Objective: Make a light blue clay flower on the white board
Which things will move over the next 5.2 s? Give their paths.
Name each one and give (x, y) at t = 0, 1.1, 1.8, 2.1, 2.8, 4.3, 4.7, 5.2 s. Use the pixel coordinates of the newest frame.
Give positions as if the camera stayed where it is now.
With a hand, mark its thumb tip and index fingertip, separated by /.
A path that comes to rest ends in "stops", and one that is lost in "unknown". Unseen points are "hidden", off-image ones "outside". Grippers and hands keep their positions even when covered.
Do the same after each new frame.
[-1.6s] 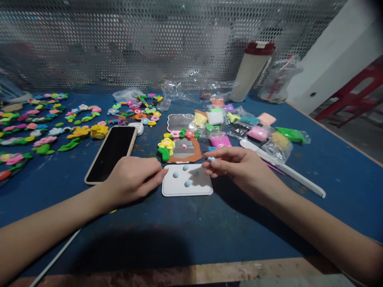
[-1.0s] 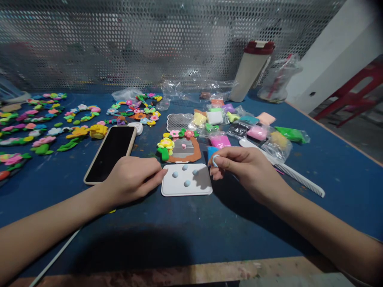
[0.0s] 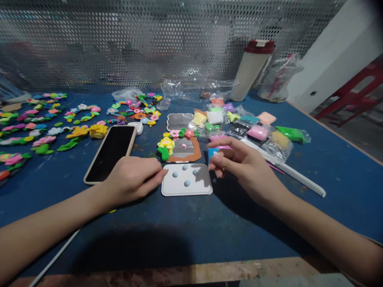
bag of blue clay: (212, 152) (212, 152) (212, 152) (222, 155) (226, 164) (218, 161) (223, 155) (228, 134)
left hand: (164, 172)/(153, 182) (165, 172)/(153, 181) (165, 170)/(153, 181) (175, 167)/(164, 177) (234, 145)/(229, 154) (229, 140)/(228, 147) (231, 132)/(233, 131) (171, 154)/(176, 157)
right hand: (213, 156)/(207, 150) (217, 149)/(214, 154) (246, 132)/(244, 136) (231, 150)/(244, 155) (235, 139)/(253, 159) (235, 141)/(241, 153) (245, 128)/(250, 139) (259, 115)/(252, 105)

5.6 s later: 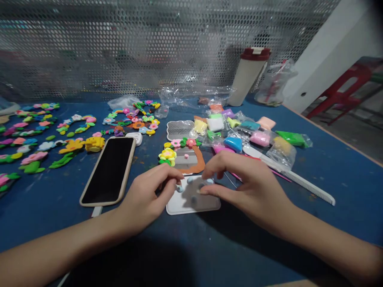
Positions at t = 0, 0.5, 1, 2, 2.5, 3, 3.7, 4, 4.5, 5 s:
light blue clay ball: (209, 181) (221, 176) (218, 177) (213, 185) (209, 195) (202, 195) (200, 199) hidden hidden hidden
left hand: (176, 179)/(183, 183) (177, 176)/(181, 180) (177, 176)/(182, 179) (182, 184)/(188, 182) (190, 200)/(193, 197) (190, 203)/(187, 199) (192, 204)/(192, 196) (187, 196)/(195, 192) stops
right hand: (200, 190)/(206, 184) (214, 179)/(206, 174) (214, 180)/(206, 174) (210, 187)/(209, 186) (207, 199)/(206, 199) (209, 197)/(199, 196) (206, 201)/(198, 198) (211, 195)/(200, 197) (209, 194)/(206, 198) (209, 196)/(205, 198)

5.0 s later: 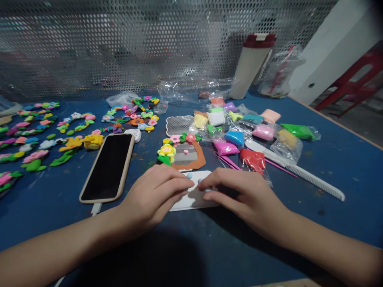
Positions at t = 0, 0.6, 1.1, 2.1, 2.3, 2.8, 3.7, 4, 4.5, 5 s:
light blue clay ball: hidden hidden hidden (179, 186) (179, 186) (182, 179) (184, 180) stops
left hand: (185, 192)/(191, 189) (190, 200)/(192, 192) (190, 201)/(192, 192) (178, 186)/(181, 188) (179, 185)/(180, 187) (181, 180)/(182, 179) (182, 182)/(183, 182) (183, 183)/(184, 182) (183, 182)/(189, 177) (180, 179)/(186, 178)
right hand: (206, 192)/(202, 194) (203, 198)/(197, 197) (201, 198)/(195, 195) (205, 184)/(201, 182) (204, 183)/(201, 184) (202, 181)/(199, 181) (201, 182)/(198, 185) (200, 183)/(197, 184) (198, 181)/(196, 185) (204, 181)/(198, 179)

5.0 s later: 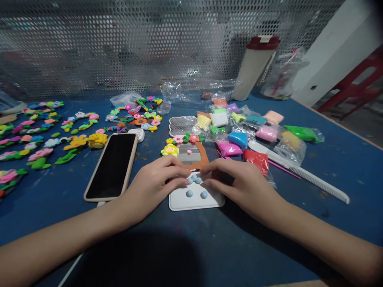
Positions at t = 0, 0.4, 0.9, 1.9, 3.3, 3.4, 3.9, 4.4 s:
light blue clay ball: (204, 195) (204, 194) (197, 188) (199, 182) (198, 184) (199, 184) (199, 185) (195, 192)
light blue clay ball: (190, 180) (191, 180) (191, 179) (192, 178) (191, 180) (191, 179) (192, 181) (187, 188)
light blue clay ball: (189, 193) (191, 192) (192, 187) (194, 183) (193, 184) (193, 185) (194, 185) (189, 193)
left hand: (185, 179)/(191, 178) (187, 197)/(191, 193) (191, 189)/(192, 188) (190, 179)/(195, 174) (192, 187)/(198, 170) (191, 187)/(197, 171) (191, 184)/(195, 178) (196, 192)/(197, 175)
right hand: (209, 181)/(203, 178) (211, 195)/(203, 194) (202, 185)/(198, 187) (202, 185)/(203, 178) (203, 185)/(199, 176) (204, 185)/(197, 176) (203, 186)/(193, 181) (236, 160)/(241, 164)

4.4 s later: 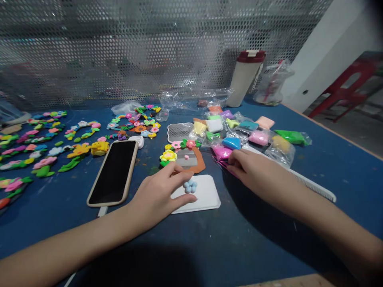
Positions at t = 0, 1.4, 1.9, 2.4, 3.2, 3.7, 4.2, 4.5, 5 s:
thin metal wire: hidden hidden (257, 184) (257, 187) (256, 106) (251, 124) (236, 140) (232, 141) (231, 147)
pink sculpting knife: (221, 163) (227, 166) (221, 171) (206, 160) stops
left hand: (192, 195)/(193, 179) (191, 200)/(191, 180) (188, 192)/(189, 176) (183, 178)/(187, 174) (197, 179)/(195, 180) (186, 171)/(185, 176) (184, 196)/(191, 190) (183, 200)/(191, 200) (181, 190)/(186, 189)
right hand: (229, 164)/(234, 168) (247, 188)/(235, 189) (245, 183)/(241, 189) (235, 155)/(237, 165) (229, 129)/(229, 128) (216, 152)/(217, 158) (209, 159)/(213, 173) (205, 165)/(211, 178) (201, 177)/(205, 189)

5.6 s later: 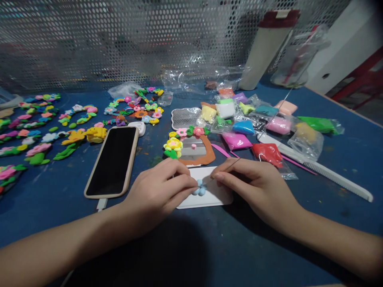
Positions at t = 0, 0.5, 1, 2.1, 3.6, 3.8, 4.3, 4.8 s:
thin metal wire: (257, 136) (256, 136) (258, 135) (227, 107) (202, 122) (201, 122) (197, 120) (195, 115)
left hand: (192, 185)/(195, 189) (190, 185)/(194, 190) (191, 186)/(195, 190) (193, 166)/(192, 166) (205, 134)/(200, 143) (204, 134)/(200, 143) (206, 133)/(200, 142) (204, 123)/(200, 136)
right hand: (215, 174)/(219, 190) (215, 174)/(216, 188) (214, 173)/(216, 187) (201, 167)/(209, 179) (195, 165)/(207, 176) (194, 165)/(204, 175) (201, 192)/(199, 171) (207, 195)/(203, 183)

